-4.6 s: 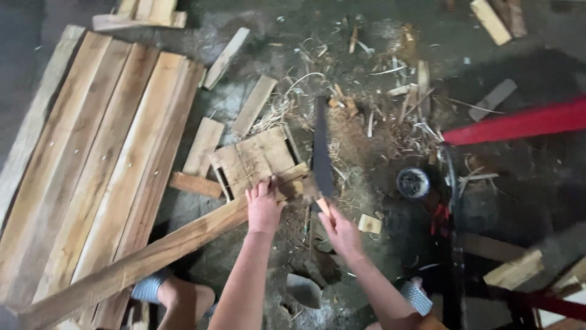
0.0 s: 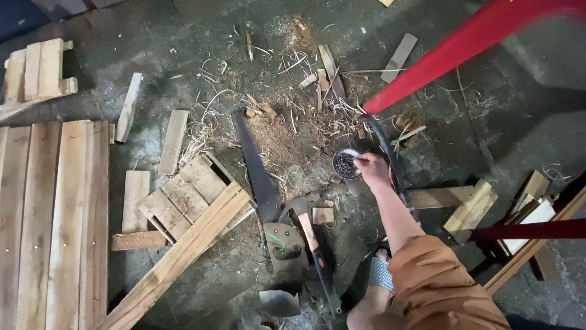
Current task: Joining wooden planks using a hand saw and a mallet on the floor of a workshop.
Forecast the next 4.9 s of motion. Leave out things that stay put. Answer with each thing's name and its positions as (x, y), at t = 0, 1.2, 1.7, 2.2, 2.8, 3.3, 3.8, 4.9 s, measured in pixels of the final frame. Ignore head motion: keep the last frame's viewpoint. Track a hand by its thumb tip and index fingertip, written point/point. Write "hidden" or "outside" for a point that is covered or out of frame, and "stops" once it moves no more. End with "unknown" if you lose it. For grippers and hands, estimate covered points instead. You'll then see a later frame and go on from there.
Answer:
right hand: (354, 161)/(356, 157) (359, 161)/(356, 156) (355, 160)/(353, 156) (270, 247)/(263, 242) outside outside (295, 232)/(296, 214) (301, 240)/(307, 222)

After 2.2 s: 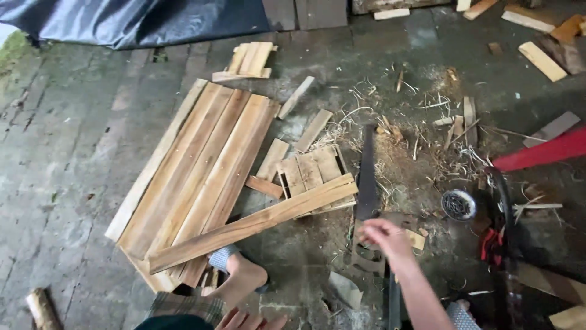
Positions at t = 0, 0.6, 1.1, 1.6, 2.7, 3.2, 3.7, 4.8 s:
claw hammer with wood and black handle: (395, 280) (395, 280) (395, 280) (395, 280) (394, 253) (395, 251) (394, 254) (398, 233)
long wooden plank with split end: (255, 224) (255, 224) (255, 224) (255, 224) (255, 224) (243, 230) stops
left hand: outside/(283, 313) (297, 322)/(300, 288) (335, 284)/(338, 254) (305, 231)/(309, 227) (336, 185)/(338, 181) (342, 182)/(344, 181) (343, 186)/(347, 186) (316, 209)/(313, 186)
right hand: (367, 231)/(361, 225) (292, 323)/(289, 320) (340, 280)/(335, 269) (383, 237)/(389, 224) (379, 252)/(392, 239) (380, 249)/(393, 233) (388, 248)/(398, 239) (388, 223)/(393, 216)

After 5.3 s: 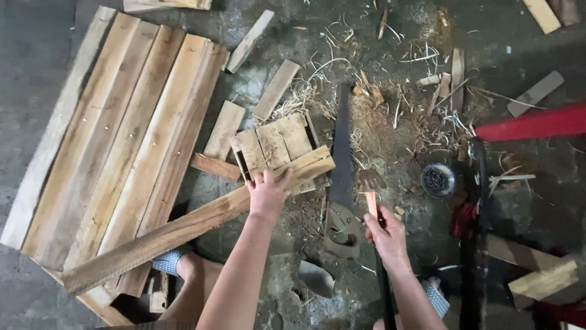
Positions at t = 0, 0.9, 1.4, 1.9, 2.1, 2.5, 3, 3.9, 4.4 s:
claw hammer with wood and black handle: (376, 227) (353, 195) (350, 196) (352, 200) (351, 197) (351, 198) (353, 200) (349, 202) (349, 196)
left hand: (288, 197)/(290, 174) (295, 188)/(300, 169) stops
right hand: (367, 215)/(370, 205) (341, 191)/(345, 180) (337, 196)/(343, 185) (340, 201)/(342, 194) (339, 198)/(342, 195) (342, 196)/(342, 194) (340, 202)/(343, 203) (336, 203)/(342, 209) (336, 198)/(343, 189)

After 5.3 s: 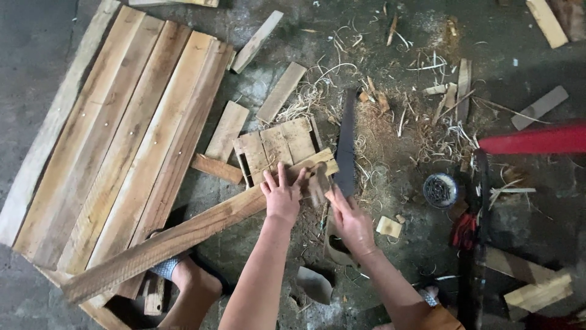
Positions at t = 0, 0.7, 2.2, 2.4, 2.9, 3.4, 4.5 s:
claw hammer with wood and black handle: (342, 211) (351, 220) (350, 216) (342, 215) (354, 202) (351, 203) (357, 200)
left hand: (294, 193)/(305, 170) (291, 200)/(304, 171) (299, 192)/(291, 165) stops
right hand: (334, 208)/(332, 188) (333, 207)/(325, 185) (333, 205)/(331, 185) (334, 211)/(335, 194) (339, 200)/(345, 211) (342, 193)/(343, 194) (349, 187)/(347, 188)

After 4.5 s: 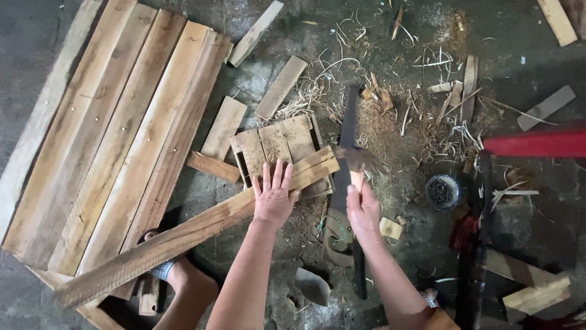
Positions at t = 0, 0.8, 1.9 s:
right hand: (350, 189)/(347, 190) (344, 192)/(344, 191) (338, 201)/(344, 194)

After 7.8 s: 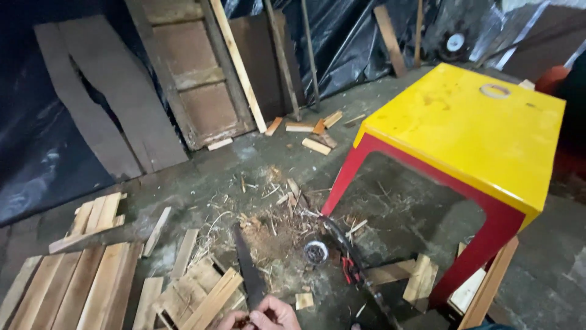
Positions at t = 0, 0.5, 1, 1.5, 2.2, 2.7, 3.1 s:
claw hammer with wood and black handle: hidden hidden hidden outside outside (287, 306) (276, 304)
long wooden plank with split end: (209, 304) (209, 304) (209, 304) (209, 304) (209, 304) (209, 304) outside

